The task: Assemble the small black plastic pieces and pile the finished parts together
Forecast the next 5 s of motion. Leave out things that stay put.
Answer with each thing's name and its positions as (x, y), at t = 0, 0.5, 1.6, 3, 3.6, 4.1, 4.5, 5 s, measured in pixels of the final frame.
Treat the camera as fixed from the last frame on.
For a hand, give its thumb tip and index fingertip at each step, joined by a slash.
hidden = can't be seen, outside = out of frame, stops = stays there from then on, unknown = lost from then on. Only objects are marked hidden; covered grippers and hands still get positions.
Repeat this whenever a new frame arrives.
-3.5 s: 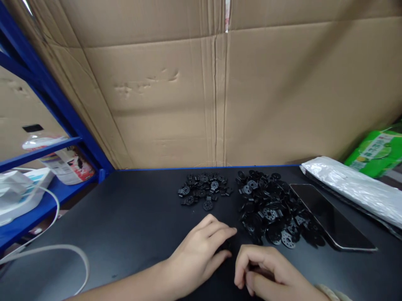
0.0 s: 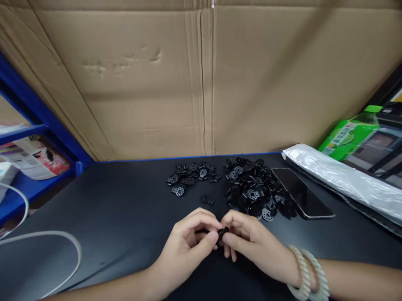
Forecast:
black plastic disc clip: (220, 234) (219, 235) (220, 250) (223, 227) (234, 235) hidden hidden hidden
black plastic disc clip: (207, 200) (207, 200) (207, 200) (207, 200) (205, 204) (204, 207) (208, 227) (221, 240)
left hand: (218, 233)/(223, 232) (224, 246)/(225, 232) (229, 253)/(239, 254) (210, 228)/(219, 223) (213, 224)/(211, 212) (208, 217)/(215, 197) (220, 233)/(220, 221) (230, 257)/(229, 236)
right hand: (220, 237)/(220, 235) (222, 241)/(216, 229) (229, 256)/(206, 241) (226, 246)/(207, 225) (241, 251)/(222, 228) (268, 175)/(259, 164) (244, 214)/(241, 211) (225, 237)/(224, 241)

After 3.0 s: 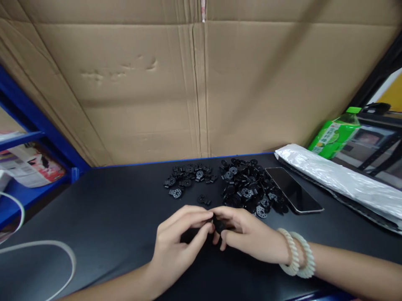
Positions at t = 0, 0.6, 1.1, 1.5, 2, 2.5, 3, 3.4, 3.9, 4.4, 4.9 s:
black plastic disc clip: (219, 224) (228, 231) hidden hidden hidden hidden hidden hidden hidden hidden hidden
black plastic disc clip: (204, 201) (202, 204) (200, 207) (204, 225) (216, 236) (220, 239) (220, 241) (222, 245) (222, 241) (225, 226) (256, 183)
left hand: (206, 225)/(214, 220) (208, 222)/(206, 210) (204, 217)/(211, 197) (215, 230)/(215, 218) (224, 252)/(223, 232) (225, 245)/(231, 234) (227, 247)/(232, 235) (228, 250)/(234, 240) (219, 236)/(225, 231) (212, 226)/(217, 221) (206, 222)/(214, 225)
right hand: (222, 242)/(203, 223) (235, 246)/(217, 225) (259, 174)/(251, 163) (237, 210)/(235, 208) (219, 232)/(220, 237) (224, 252)/(211, 226) (229, 255)/(208, 234) (224, 257)/(208, 238) (223, 254)/(204, 230) (231, 243)/(212, 214) (255, 192)/(244, 175)

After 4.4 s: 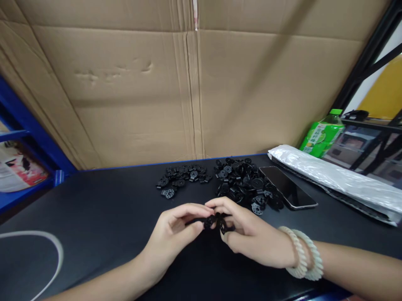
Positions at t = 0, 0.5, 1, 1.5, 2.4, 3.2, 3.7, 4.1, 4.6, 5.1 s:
black plastic disc clip: (219, 222) (249, 176) hidden hidden hidden hidden hidden hidden hidden hidden
black plastic disc clip: (168, 192) (168, 192) (180, 207) (196, 225) (216, 246) (217, 229) (239, 187) hidden hidden hidden
black plastic disc clip: hidden hidden hidden hidden hidden hidden hidden hidden (195, 205) (196, 228)
left hand: (205, 222)/(210, 216) (199, 220)/(207, 223) (194, 224)/(202, 201) (208, 231)/(213, 215) (225, 254)/(230, 242) (203, 223)/(212, 224) (200, 230)/(218, 236) (190, 215)/(198, 212) (198, 227)/(208, 219) (208, 232)/(213, 219)
right hand: (225, 241)/(205, 210) (249, 185)/(237, 168) (234, 260)/(215, 264) (229, 252)/(218, 257) (222, 266)/(200, 240) (229, 250)/(207, 222) (245, 199)/(237, 183) (255, 191)/(243, 176) (244, 254)/(220, 253) (232, 261)/(223, 254)

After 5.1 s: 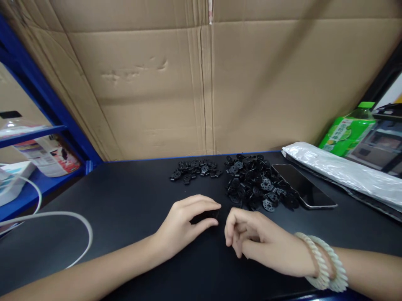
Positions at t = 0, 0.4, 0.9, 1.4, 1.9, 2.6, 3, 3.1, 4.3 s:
black plastic disc clip: (207, 216) (222, 219) (229, 229) (229, 238) (228, 234) (242, 206) (265, 147) (265, 147) hidden
left hand: (218, 221)/(223, 209) (225, 227)/(229, 213) (231, 238)/(238, 225) (234, 241)/(241, 239) (219, 231)/(228, 230) (216, 216)/(220, 202) (256, 215)/(232, 176) (258, 213)/(234, 176) (259, 182)/(243, 166)
right hand: (241, 249)/(233, 241) (228, 235)/(215, 211) (230, 243)/(209, 217) (235, 244)/(216, 234) (226, 241)/(214, 234) (245, 216)/(231, 195) (268, 156)/(263, 144) (268, 155)/(263, 144) (303, 150)/(291, 151)

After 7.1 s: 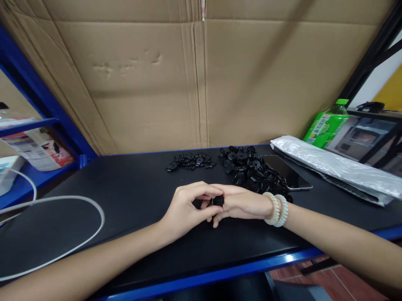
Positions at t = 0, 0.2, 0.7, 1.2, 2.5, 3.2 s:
left hand: (222, 209)/(223, 196) (223, 211)/(223, 200) (220, 211)/(223, 205) (215, 199)/(217, 198) (218, 192)/(219, 170) (210, 194)/(214, 186)
right hand: (222, 213)/(204, 201) (222, 214)/(205, 203) (222, 217)/(212, 204) (221, 214)/(199, 187) (226, 206)/(205, 206) (223, 209)/(216, 208)

